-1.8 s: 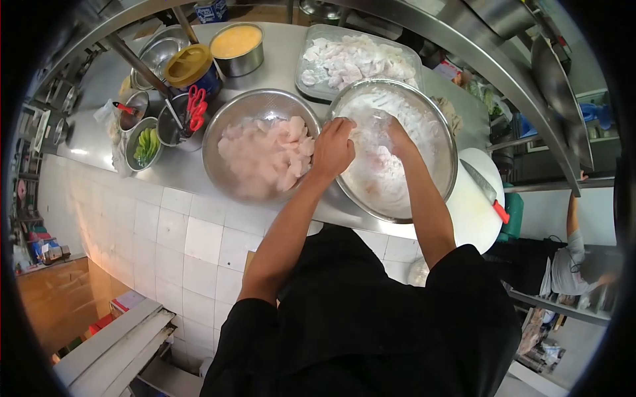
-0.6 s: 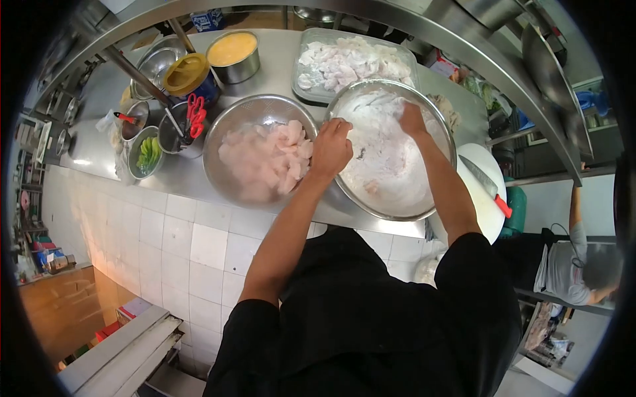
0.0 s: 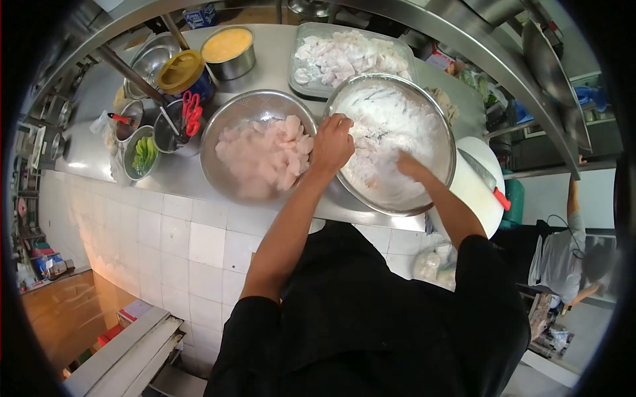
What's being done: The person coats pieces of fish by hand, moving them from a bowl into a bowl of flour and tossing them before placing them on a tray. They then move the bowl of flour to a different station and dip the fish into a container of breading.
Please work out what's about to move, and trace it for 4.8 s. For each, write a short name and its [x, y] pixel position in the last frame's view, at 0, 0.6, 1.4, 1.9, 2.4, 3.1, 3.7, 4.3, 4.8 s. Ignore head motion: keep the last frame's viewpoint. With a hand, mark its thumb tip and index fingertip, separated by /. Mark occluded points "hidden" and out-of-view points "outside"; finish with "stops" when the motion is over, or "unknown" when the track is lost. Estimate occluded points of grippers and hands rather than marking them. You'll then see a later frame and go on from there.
handful of fish pieces: [378, 156] [371, 139] [374, 147] [364, 131] [386, 133] [387, 118] [376, 119] [385, 115] [363, 120]
right hand: [393, 163]/[393, 155] [357, 150]/[355, 138] [352, 169]/[354, 152] [359, 138]/[355, 118] [392, 116]/[393, 117] [388, 109]/[393, 95] [372, 119]/[375, 107] [386, 117]/[385, 92] [364, 142]/[354, 121]

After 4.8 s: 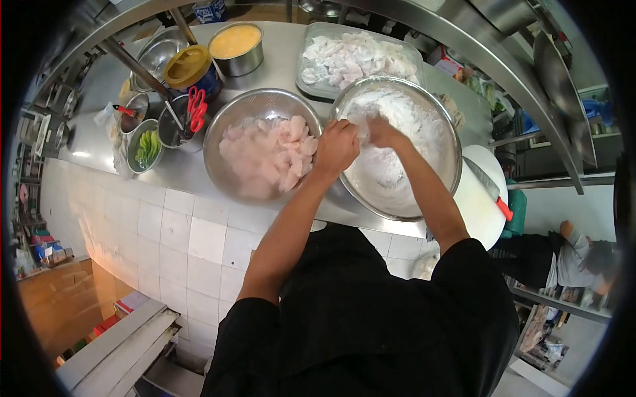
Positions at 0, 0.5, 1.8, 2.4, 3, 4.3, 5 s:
handful of fish pieces: [369, 123] [397, 114] [404, 82] [394, 47] hidden hidden hidden
handful of fish pieces: hidden hidden hidden hidden [286, 148] [360, 142] [368, 126]
left hand: [352, 136]/[353, 136] [351, 138]/[353, 139] [349, 136]/[353, 134] [275, 164]/[280, 153] [303, 164]/[297, 131] [341, 128]/[354, 114] [336, 135]/[350, 124]
right hand: [369, 145]/[360, 124] [386, 119]/[385, 106] [395, 86]/[391, 79] [390, 46]/[391, 43] [408, 120]/[414, 117] [415, 106]/[408, 106] [388, 121]/[384, 107]

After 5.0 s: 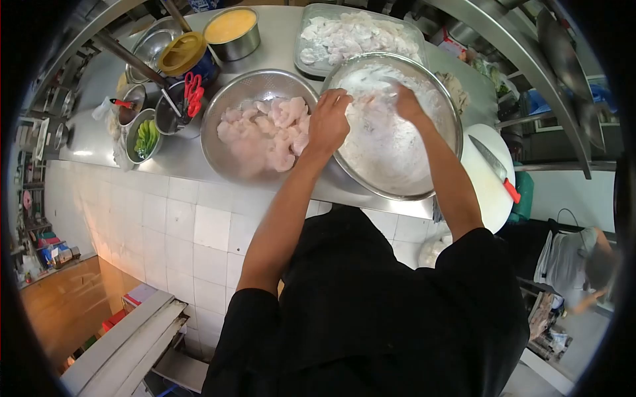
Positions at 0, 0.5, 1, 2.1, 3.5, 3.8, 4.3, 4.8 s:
handful of fish pieces: [370, 104] [378, 113] [363, 119] [382, 115] [385, 101] [367, 112] [383, 101] [380, 104]
left hand: [337, 112]/[351, 101] [338, 112]/[347, 99] [329, 118]/[332, 97] [337, 117]/[337, 100] stops
right hand: [390, 99]/[386, 85] [351, 108]/[343, 107] [351, 87]/[353, 87] [343, 137]/[346, 129] [382, 90]/[382, 86] [367, 127]/[365, 116] [397, 87]/[401, 90] [385, 104]/[381, 97]

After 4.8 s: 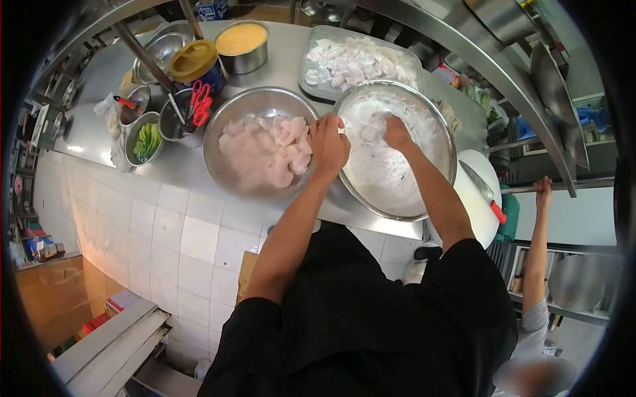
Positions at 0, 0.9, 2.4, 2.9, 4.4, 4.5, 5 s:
handful of fish pieces: [377, 128] [370, 138] [378, 59] hidden hidden hidden hidden
handful of fish pieces: hidden hidden hidden [291, 138] [377, 145] [374, 147] [380, 149]
left hand: [339, 137]/[340, 126] [339, 137]/[340, 125] [333, 138]/[330, 121] [300, 159]/[307, 135] [328, 131]/[326, 100] [329, 132]/[324, 101] [329, 136]/[322, 111]
right hand: [381, 129]/[378, 122] [373, 148]/[372, 135] [375, 54]/[380, 49] [407, 130]/[408, 130] [343, 163]/[344, 158] [364, 188]/[361, 180] [398, 133]/[401, 137]

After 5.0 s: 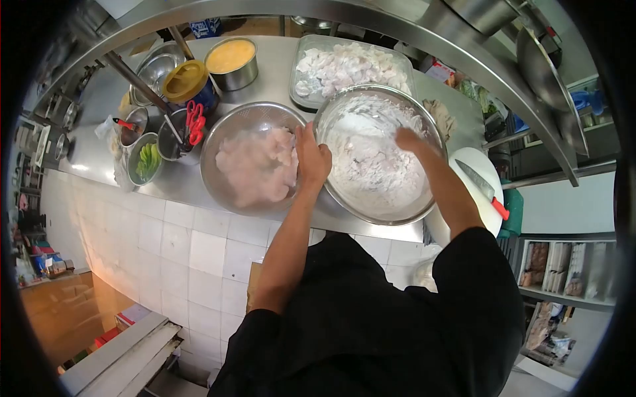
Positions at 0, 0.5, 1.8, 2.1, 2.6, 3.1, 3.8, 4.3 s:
handful of fish pieces: [376, 155] [370, 142] [365, 141] [363, 148] [367, 143] [378, 156] [368, 149] [386, 153]
right hand: [392, 137]/[396, 141] [372, 142]/[377, 137] [363, 137]/[358, 122] [370, 146]/[366, 131] [368, 142]/[357, 135] [355, 180]/[352, 165] [378, 176]/[380, 163] [386, 158]/[386, 148]

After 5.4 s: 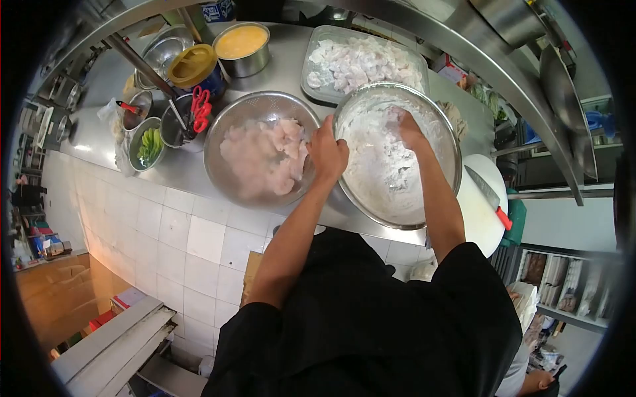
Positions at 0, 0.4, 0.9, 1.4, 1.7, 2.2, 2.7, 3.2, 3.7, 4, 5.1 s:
handful of fish pieces: [394, 123] [373, 136] [403, 42] [403, 58] hidden hidden hidden hidden hidden hidden hidden
handful of fish pieces: hidden hidden hidden [236, 146] [267, 146] [297, 142] [376, 173] [373, 162] [373, 162] hidden hidden
left hand: [338, 141]/[330, 117] [339, 142]/[330, 117] [337, 141]/[329, 118] [266, 134]/[251, 119] [277, 156]/[276, 138] [312, 147]/[318, 124] [376, 159]/[380, 139] [348, 165]/[346, 136] [338, 157]/[328, 133] [337, 159]/[327, 134] [338, 153]/[328, 128]
right hand: [383, 127]/[381, 116] [370, 148]/[367, 133] [409, 46]/[410, 36] [408, 54]/[408, 48] [392, 127]/[394, 125] [375, 193]/[375, 180] [409, 175]/[406, 170] [383, 115]/[382, 117] [399, 120]/[399, 117] [347, 145]/[347, 144] [351, 163]/[348, 161]

